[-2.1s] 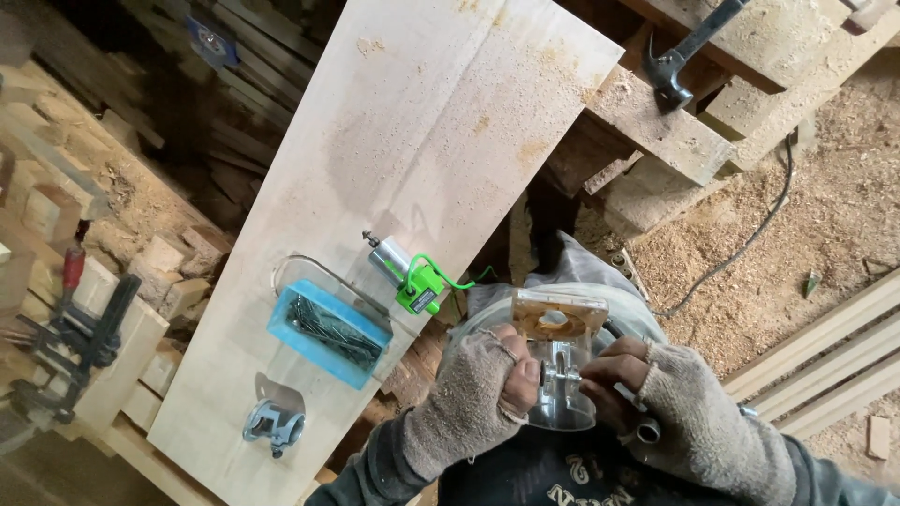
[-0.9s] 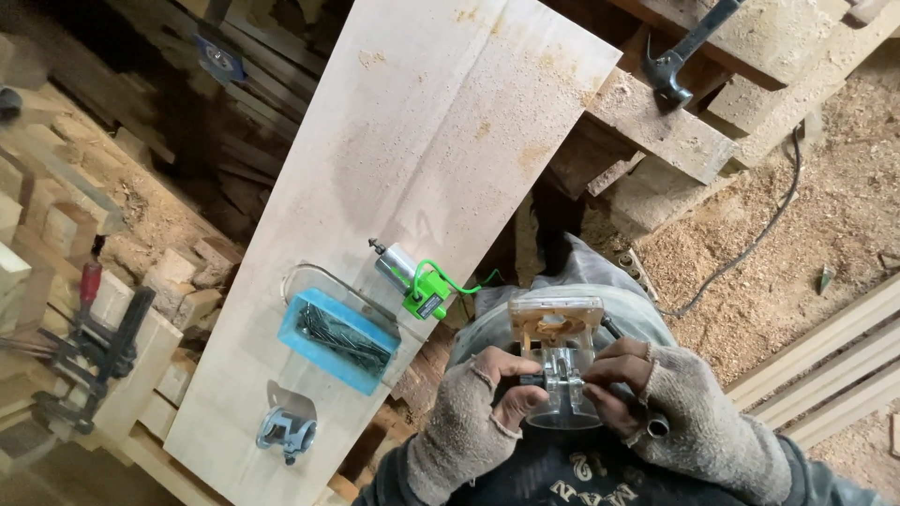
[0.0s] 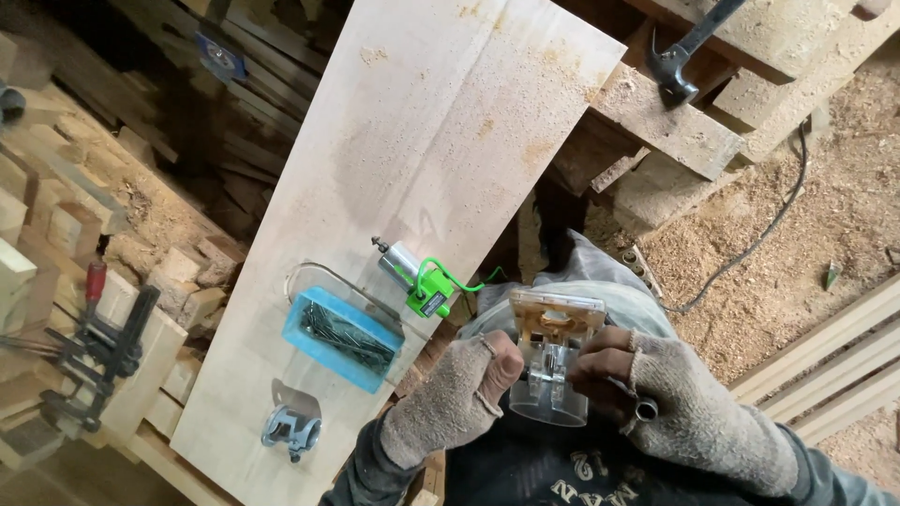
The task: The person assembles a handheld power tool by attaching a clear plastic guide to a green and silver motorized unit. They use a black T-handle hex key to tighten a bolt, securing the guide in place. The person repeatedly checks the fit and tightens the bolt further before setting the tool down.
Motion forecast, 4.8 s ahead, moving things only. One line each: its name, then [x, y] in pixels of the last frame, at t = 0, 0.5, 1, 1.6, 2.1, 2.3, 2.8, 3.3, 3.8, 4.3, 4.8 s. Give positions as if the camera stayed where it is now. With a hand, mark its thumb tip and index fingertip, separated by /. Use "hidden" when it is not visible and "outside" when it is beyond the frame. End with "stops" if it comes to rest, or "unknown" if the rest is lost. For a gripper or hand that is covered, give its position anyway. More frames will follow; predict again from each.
clear plastic router guide base: [551, 357] [543, 350] [545, 353] [548, 347] [546, 338] [545, 336] [545, 341] [542, 343] [539, 334] [535, 333] [531, 335]
black three-way socket wrench: [640, 401] [629, 406] [630, 421] [627, 404] [620, 403] [623, 397] [610, 400] [606, 402] [612, 394] [604, 391] [602, 380]
left hand: [520, 358]/[513, 374] [512, 350]/[504, 372] [521, 359]/[509, 375] [569, 414]/[498, 331] [514, 358]/[497, 327] [514, 353]/[497, 325] [509, 356]/[495, 327] [515, 352]/[500, 335] [513, 347]/[496, 321] [506, 348]/[493, 326] [497, 345]/[491, 313]
right hand: [583, 391]/[567, 380] [579, 392]/[566, 369] [573, 392]/[565, 374] [576, 377]/[570, 363] [570, 370]/[562, 353] [571, 362]/[563, 348] [566, 362]/[564, 353] [567, 362]/[567, 351] [563, 363]/[555, 337] [559, 356]/[560, 343] [551, 351]/[547, 345]

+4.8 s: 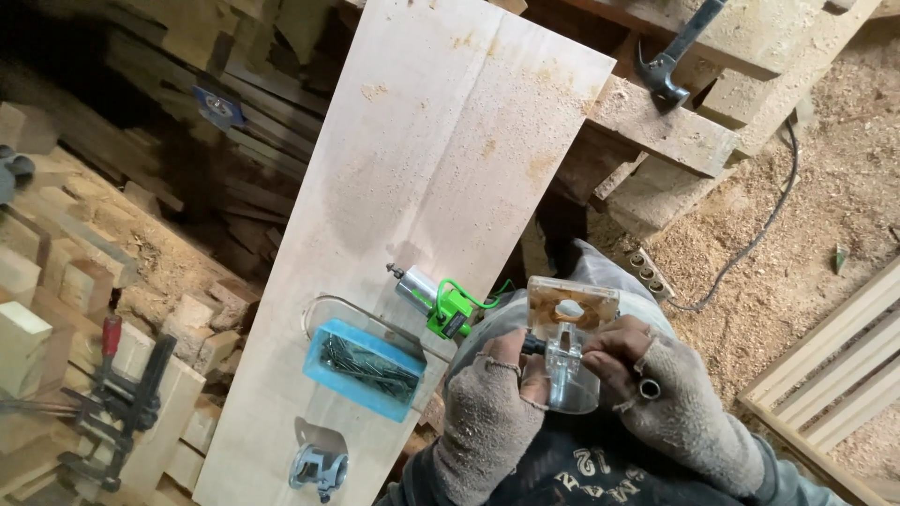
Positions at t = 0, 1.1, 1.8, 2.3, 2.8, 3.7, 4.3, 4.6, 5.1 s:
clear plastic router guide base: [568, 344] [553, 329] [559, 328] [550, 320] [562, 309] [563, 334] [559, 321] [558, 306] [563, 320]
black three-way socket wrench: [647, 382] [689, 382] [679, 386] [686, 390] [680, 372] [689, 385] [695, 383] [686, 375] [691, 381]
left hand: [534, 358]/[524, 327] [504, 338]/[494, 294] [514, 334]/[507, 290] [521, 337]/[508, 296] [517, 331]/[502, 290] [518, 341]/[505, 293] [530, 337]/[512, 297] [511, 326]/[500, 291] [515, 330]/[507, 291]
right hand: [592, 358]/[586, 353] [664, 391]/[633, 355] [638, 401]/[612, 355] [635, 384]/[614, 355] [664, 366]/[618, 345] [657, 383]/[623, 352] [652, 379]/[619, 353] [667, 363]/[617, 352] [660, 380]/[627, 346]

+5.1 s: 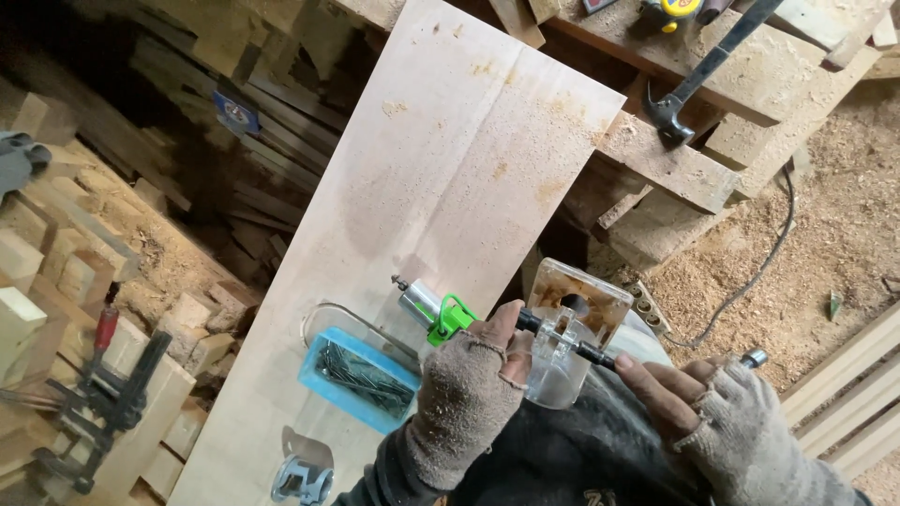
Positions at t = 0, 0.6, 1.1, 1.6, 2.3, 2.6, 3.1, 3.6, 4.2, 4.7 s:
clear plastic router guide base: [567, 335] [565, 322] [559, 336] [560, 337] [550, 314] [556, 325] [553, 323] [554, 304] [547, 329] [546, 315]
black three-way socket wrench: [689, 402] [691, 397] [683, 398] [682, 396] [694, 387] [680, 391] [680, 384] [666, 383] stops
left hand: [519, 342]/[514, 302] [528, 340]/[513, 302] [517, 337]/[503, 294] [521, 339]/[514, 296] [510, 323]/[501, 287] [519, 324]/[506, 288] [514, 330]/[510, 281] [517, 319]/[508, 279] [510, 325]/[497, 287] [515, 323]/[505, 284]
right hand: [658, 400]/[627, 365] [659, 383]/[614, 370] [649, 401]/[619, 356] [651, 396]/[615, 360] [657, 382]/[641, 342] [645, 407]/[616, 346] [639, 376]/[607, 345] [653, 366]/[602, 344] [638, 386]/[605, 343] [629, 376]/[601, 333]

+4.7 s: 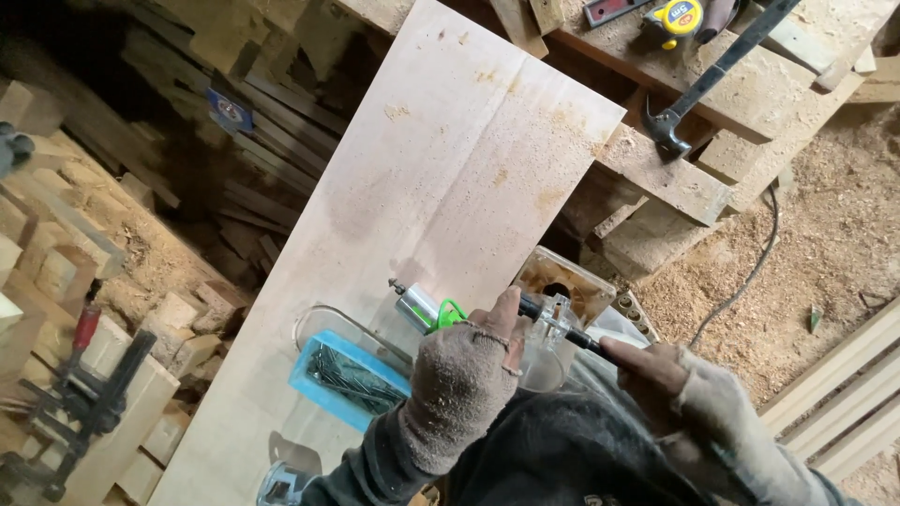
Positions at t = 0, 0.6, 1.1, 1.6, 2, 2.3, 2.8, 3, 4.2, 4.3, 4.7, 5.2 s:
clear plastic router guide base: [551, 320] [564, 349] [561, 355] [559, 332] [542, 304] [421, 302] [346, 407] [354, 397] [304, 394] [309, 379] [331, 322] [369, 324]
green and silver router motor: [432, 312] [432, 312] [432, 312] [432, 312] [432, 312] [432, 312] [432, 312] [432, 312] [423, 327] [422, 329] [435, 430] [451, 448]
black three-way socket wrench: [672, 387] [712, 388] [686, 403] [683, 393] [660, 379] [606, 227] [516, 201] [505, 213] stops
left hand: [520, 328]/[511, 289] [515, 335]/[498, 292] [520, 345]/[503, 299] [516, 340]/[510, 289] [508, 321]/[497, 280] [389, 317]/[373, 299] [382, 415]/[361, 431] [389, 404]/[362, 431] [268, 409]/[307, 374] [268, 396]/[313, 357] [280, 332]/[334, 303] [326, 342]/[400, 314]
right hand: [633, 383]/[606, 340] [680, 379]/[664, 331] [661, 394]/[616, 363] [650, 397]/[618, 358] [638, 366]/[591, 348] [609, 253]/[585, 208] [523, 219]/[507, 201] [428, 319]/[421, 307] [410, 344]/[431, 322] [406, 339]/[431, 331] [429, 467]/[442, 414] [462, 451]/[446, 397]

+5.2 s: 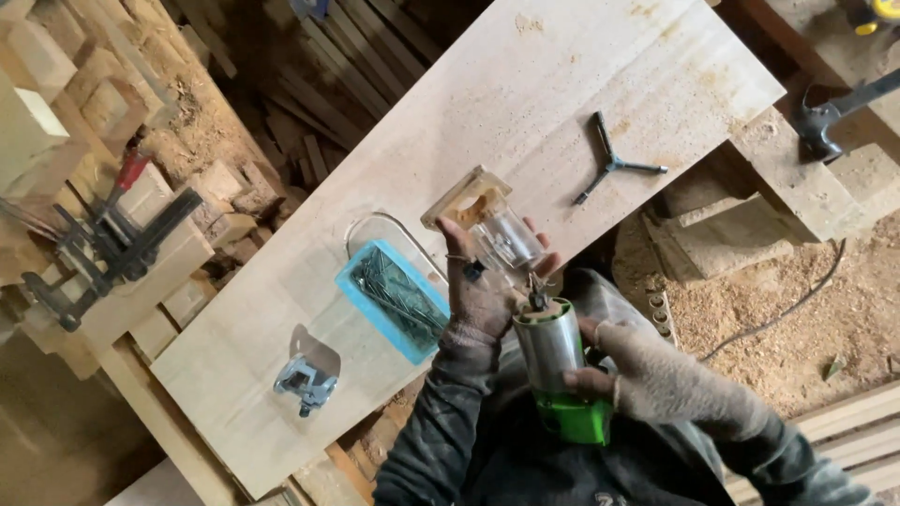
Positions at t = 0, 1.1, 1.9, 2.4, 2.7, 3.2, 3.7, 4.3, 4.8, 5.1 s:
clear plastic router guide base: [491, 225] [559, 268] [578, 279] [564, 265] [559, 267] [567, 254] [604, 253] [652, 242] [660, 239] [666, 238]
green and silver router motor: [560, 371] [600, 377] [608, 390] [607, 376] [599, 374] [605, 357] [620, 363] [650, 351] [656, 348] [661, 347]
black three-way socket wrench: [612, 164] [612, 164] [612, 164] [612, 164] [614, 159] [757, 196] [769, 285] [780, 273] [786, 274] [795, 274]
left hand: [442, 230]/[525, 223] [534, 262]/[566, 242] [573, 294]/[595, 274] [547, 257]/[571, 251] [539, 264]/[564, 258] [551, 246]/[584, 244] [586, 238]/[623, 247] [640, 232]/[663, 242] [649, 225]/[675, 237] [654, 225]/[683, 240]
right hand: [567, 377]/[548, 322] [581, 402]/[601, 374] [589, 406]/[609, 383] [624, 294]/[610, 292] [598, 175]/[607, 156] [717, 187]/[704, 169] [736, 291]/[694, 312] [744, 279]/[720, 309] [745, 283]/[725, 313] [754, 301]/[711, 311]

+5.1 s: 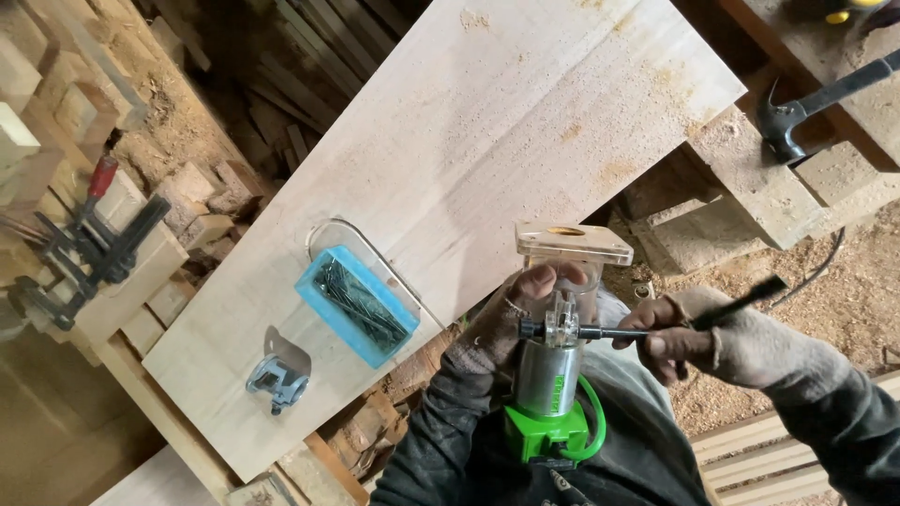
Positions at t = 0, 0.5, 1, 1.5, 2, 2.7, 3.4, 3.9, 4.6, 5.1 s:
clear plastic router guide base: [564, 284] [554, 282] [561, 285] [551, 284] [561, 293] [521, 295] [435, 303] [447, 287] [474, 288] [455, 286]
green and silver router motor: [547, 399] [543, 397] [548, 399] [543, 399] [548, 410] [526, 410] [497, 399] [501, 387] [509, 392] [512, 390]
black three-way socket wrench: [678, 333] [697, 341] [682, 338] [684, 339] [676, 340] [670, 295] [553, 200] stops
left hand: [550, 272]/[583, 285] [539, 275]/[578, 282] [548, 276]/[583, 284] [538, 276]/[572, 284] [547, 282]/[578, 290] [506, 288]/[539, 298] [412, 290]/[452, 283] [423, 288]/[463, 270] [455, 290]/[488, 281] [432, 287]/[474, 273]
right hand: [650, 350]/[618, 351] [658, 348]/[626, 325] [657, 340]/[623, 350] [644, 350]/[615, 346] [654, 340]/[623, 358] [654, 275]/[631, 282] [535, 353]/[514, 279] [504, 451]/[532, 333] [499, 453]/[533, 327] [589, 400]/[531, 320]

